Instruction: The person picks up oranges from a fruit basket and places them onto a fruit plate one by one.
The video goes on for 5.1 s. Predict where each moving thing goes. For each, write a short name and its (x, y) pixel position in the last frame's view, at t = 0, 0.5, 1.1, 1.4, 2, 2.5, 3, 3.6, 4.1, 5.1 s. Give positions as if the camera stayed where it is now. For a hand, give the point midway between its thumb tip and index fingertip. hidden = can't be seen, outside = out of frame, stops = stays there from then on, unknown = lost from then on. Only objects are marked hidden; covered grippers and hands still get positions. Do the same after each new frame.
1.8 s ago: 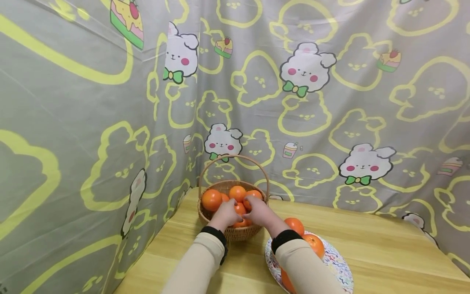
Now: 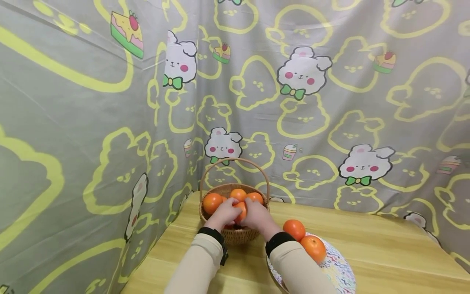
orange: (240, 212) (247, 206) (270, 211) (286, 217) (320, 246) (335, 273) (335, 286) (337, 286) (335, 281) (330, 272)
left hand: (246, 208) (252, 202) (273, 205) (291, 213) (326, 243) (338, 270) (338, 278) (340, 276) (329, 263) (285, 214)
right hand: (246, 214) (252, 208) (273, 208) (292, 216) (324, 245) (337, 273) (335, 283) (334, 281) (333, 271) (287, 214)

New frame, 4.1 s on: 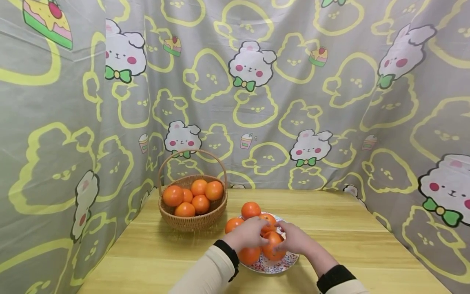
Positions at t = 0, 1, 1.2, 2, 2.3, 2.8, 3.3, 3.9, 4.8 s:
orange: (173, 196) (173, 196) (173, 196) (173, 196) (173, 196) (176, 193) (180, 205) (186, 213) (193, 202)
left hand: (275, 235) (237, 198) (226, 194) (206, 189) (194, 188) (182, 193) (185, 199) (192, 208) (199, 200)
right hand: (278, 240) (239, 197) (227, 194) (212, 186) (204, 189) (198, 193) (202, 194) (203, 197) (208, 197)

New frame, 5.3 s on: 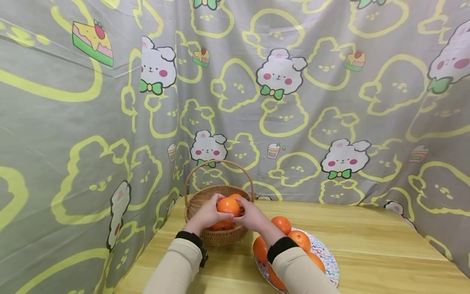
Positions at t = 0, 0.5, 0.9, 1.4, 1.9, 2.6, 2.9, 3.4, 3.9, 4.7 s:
orange: (228, 208) (235, 203) (244, 204) (264, 206) (296, 216) (328, 240) (328, 249) (326, 254) (325, 252) (324, 256)
left hand: (234, 208) (240, 202) (250, 203) (270, 206) (303, 217) (334, 244) (332, 253) (332, 259) (331, 255) (307, 229)
right hand: (237, 209) (242, 202) (250, 204) (268, 207) (301, 218) (334, 245) (333, 254) (332, 259) (332, 255) (318, 235)

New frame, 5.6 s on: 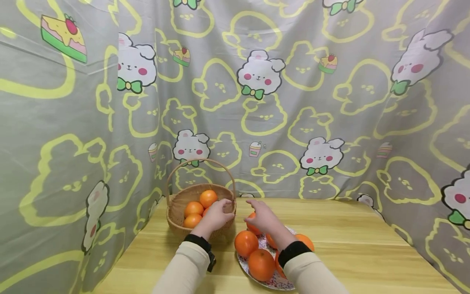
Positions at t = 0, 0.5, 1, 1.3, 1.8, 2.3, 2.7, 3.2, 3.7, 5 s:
orange: (213, 222) (213, 222) (213, 222) (209, 222) (209, 223) (206, 217) (208, 207) (234, 201) (260, 215) (271, 230)
left hand: (238, 209) (214, 205) (210, 214) (209, 218) (216, 218) (211, 215) (214, 205) (239, 200) (264, 216) (274, 232)
right hand: (250, 211) (230, 206) (219, 209) (216, 216) (216, 225) (213, 219) (214, 210) (238, 204) (266, 219) (275, 237)

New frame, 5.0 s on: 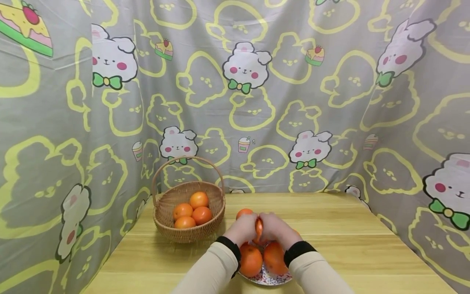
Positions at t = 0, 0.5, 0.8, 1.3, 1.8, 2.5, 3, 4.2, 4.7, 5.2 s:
orange: (259, 227) (260, 232) (260, 233) (259, 237) stops
orange: (183, 212) (183, 212) (183, 212) (183, 212) (183, 212) (184, 211) (185, 210) (203, 204) (227, 198) (254, 203)
left hand: (262, 229) (263, 229) (263, 229) (254, 216) (234, 200) (199, 199) (192, 218) (210, 203) (233, 198) (258, 203)
right hand: (263, 233) (265, 234) (265, 230) (262, 213) (245, 198) (217, 197) (203, 204) (211, 200) (233, 195) (259, 202)

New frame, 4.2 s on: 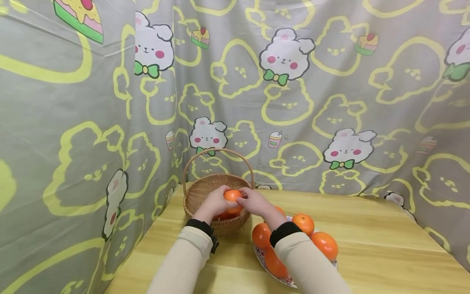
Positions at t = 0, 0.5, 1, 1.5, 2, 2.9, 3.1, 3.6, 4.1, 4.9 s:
orange: (234, 199) (260, 196) (289, 204) (307, 215) (310, 220) (306, 220) (304, 220) (297, 216) (297, 216) hidden
left hand: (241, 199) (266, 196) (294, 204) (308, 216) (308, 221) (302, 223) (301, 223) (300, 224) (299, 224) (258, 206)
right hand: (242, 196) (266, 194) (294, 204) (313, 216) (314, 221) (310, 223) (311, 224) (312, 227) (304, 219) (277, 207)

